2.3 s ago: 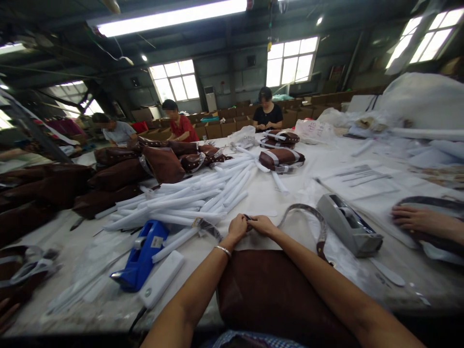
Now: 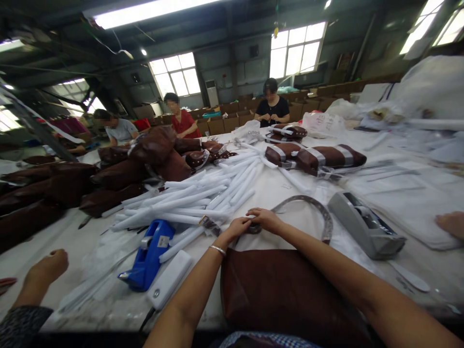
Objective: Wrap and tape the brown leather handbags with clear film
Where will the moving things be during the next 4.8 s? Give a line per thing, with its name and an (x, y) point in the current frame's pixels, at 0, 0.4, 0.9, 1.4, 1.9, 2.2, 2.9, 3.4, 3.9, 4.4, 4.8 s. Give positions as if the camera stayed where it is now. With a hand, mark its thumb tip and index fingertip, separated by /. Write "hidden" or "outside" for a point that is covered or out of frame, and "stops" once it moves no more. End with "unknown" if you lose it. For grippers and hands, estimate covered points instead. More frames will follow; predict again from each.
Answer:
brown leather handbag with strap: (277, 288) (278, 288) (281, 289) (280, 289) (279, 290) (280, 290) (284, 292) (287, 295) (279, 295) (282, 314) (277, 306)
left hand: (255, 224)/(253, 223) (257, 225)/(253, 223) (257, 223)/(253, 221) (257, 222)/(253, 220) (258, 223)/(255, 220) (258, 223)/(255, 223) (254, 215)/(258, 218) (266, 222)/(270, 222) (268, 226)/(266, 237) (262, 251)/(261, 262) (260, 253)/(261, 254)
right hand: (255, 222)/(248, 225) (256, 222)/(250, 223) (256, 222)/(251, 217) (254, 222)/(260, 222) (255, 226)/(258, 224) (258, 226)/(259, 225) (271, 214)/(259, 211) (274, 215)/(270, 215) (287, 249)/(276, 245) (282, 285)/(272, 285) (273, 259)/(262, 245)

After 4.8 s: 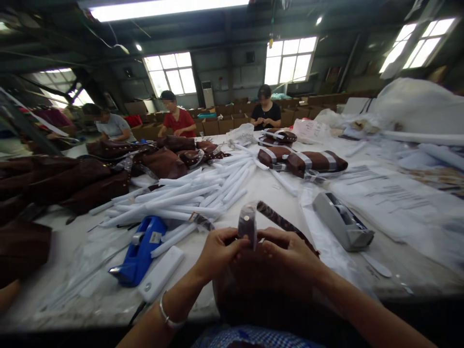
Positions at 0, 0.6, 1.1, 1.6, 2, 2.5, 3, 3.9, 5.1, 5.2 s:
brown leather handbag with strap: (262, 285) (265, 290) (268, 289) (262, 287) (270, 286) (272, 290) (269, 289) (268, 278) (259, 274) (259, 275)
left hand: (250, 241)/(251, 243) (250, 239)/(261, 244) (262, 247)/(264, 241) (264, 238)/(266, 232) (280, 245)/(274, 231) (277, 251)/(278, 239) (277, 244)/(279, 243) (257, 194)/(255, 193) (243, 215)/(241, 211) (240, 215)/(238, 209)
right hand: (261, 245)/(252, 235) (272, 249)/(260, 249) (273, 247)/(264, 237) (273, 249)/(268, 243) (278, 254)/(273, 249) (286, 255)/(278, 250) (278, 258)/(272, 255) (269, 193)/(265, 190) (246, 213)/(240, 203) (246, 214)/(239, 203)

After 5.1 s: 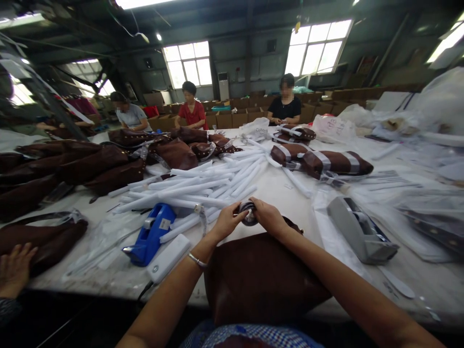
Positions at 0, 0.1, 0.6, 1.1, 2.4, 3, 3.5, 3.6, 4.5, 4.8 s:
brown leather handbag with strap: (262, 274) (263, 274) (261, 276) (261, 281) (258, 276) (267, 281) (269, 292) (271, 293) (275, 296) (277, 298)
left hand: (251, 212)/(249, 208) (248, 211)/(246, 206) (245, 219)/(247, 208) (248, 219)/(254, 206) (201, 228)/(210, 233) (229, 226)/(236, 220) (249, 230)/(252, 231) (251, 231)/(255, 231) (251, 226)/(262, 219) (244, 206)/(247, 199)
right hand: (255, 210)/(249, 200) (254, 212)/(248, 199) (253, 208)/(248, 215) (256, 215)/(248, 217) (259, 217)/(255, 217) (266, 209)/(262, 213) (259, 225)/(256, 223) (259, 229)/(256, 229) (266, 226)/(266, 229) (273, 224)/(270, 229)

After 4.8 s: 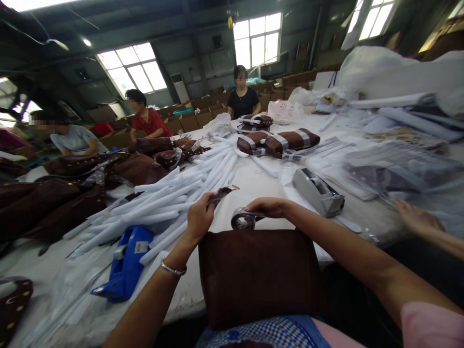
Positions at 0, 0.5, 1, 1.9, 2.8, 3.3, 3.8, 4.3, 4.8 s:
brown leather handbag with strap: (260, 275) (259, 272) (261, 271) (249, 258) (239, 204) (238, 202) (229, 207) (227, 210) (223, 211)
left hand: (214, 202)/(217, 195) (228, 210)/(234, 204) (235, 206)/(242, 201) (221, 201)/(223, 185) (205, 201)/(198, 183) (206, 195)/(203, 180) (210, 201)/(217, 200) (202, 205)/(207, 206) (209, 211)/(212, 204)
right hand: (245, 210)/(244, 216) (246, 208)/(243, 210) (243, 210)/(243, 213) (264, 198)/(260, 201) (214, 218)/(207, 209) (212, 216)/(208, 211) (216, 223)/(209, 219) (219, 228)/(211, 218) (214, 226)/(215, 234)

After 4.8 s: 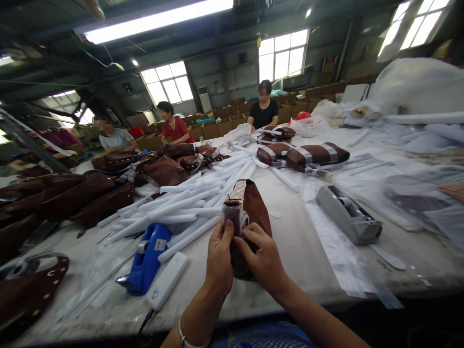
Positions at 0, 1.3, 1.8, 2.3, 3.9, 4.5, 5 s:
brown leather handbag with strap: (246, 222) (213, 229) (169, 207) hidden (193, 224) (247, 231) (275, 237)
small paper wrapping strip: hidden hidden hidden (103, 238) (118, 185) (271, 207) (298, 235)
left hand: (233, 221)/(235, 213) (204, 228)/(214, 226) (157, 246)/(168, 242) (12, 303)/(45, 294) (102, 249)/(117, 243) (238, 202)/(240, 201) (275, 216)/(270, 216)
right hand: (236, 236)/(236, 244) (152, 261)/(147, 260) (119, 260)/(109, 266) (103, 235)/(106, 230) (110, 187)/(123, 190) (279, 213)/(276, 213) (282, 222)/(273, 216)

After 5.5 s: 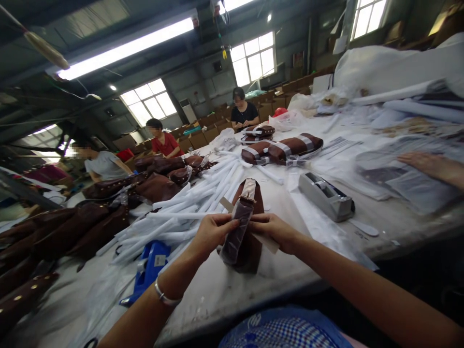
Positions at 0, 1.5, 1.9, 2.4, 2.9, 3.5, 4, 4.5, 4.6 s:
brown leather handbag with strap: (244, 230) (239, 221) (238, 220) (237, 220) (241, 218) (240, 224) stops
small paper wrapping strip: (250, 225) (236, 226) (231, 222) (229, 224) (238, 226) (235, 224) (234, 226) (232, 222) (232, 222)
left hand: (244, 223)/(245, 218) (236, 222)/(231, 214) (235, 222)/(230, 216) (229, 226)/(231, 220) (231, 237)/(232, 216) (234, 230)/(233, 217) (237, 227)/(232, 220) (233, 222)/(228, 218) (233, 220)/(228, 217)
right hand: (248, 226)/(240, 221) (244, 227)/(237, 221) (238, 224)/(238, 222) (237, 225)/(241, 227) (235, 227)/(240, 226) (241, 227)/(240, 224) (272, 211)/(272, 213) (334, 191)/(338, 194) (339, 186)/(340, 188)

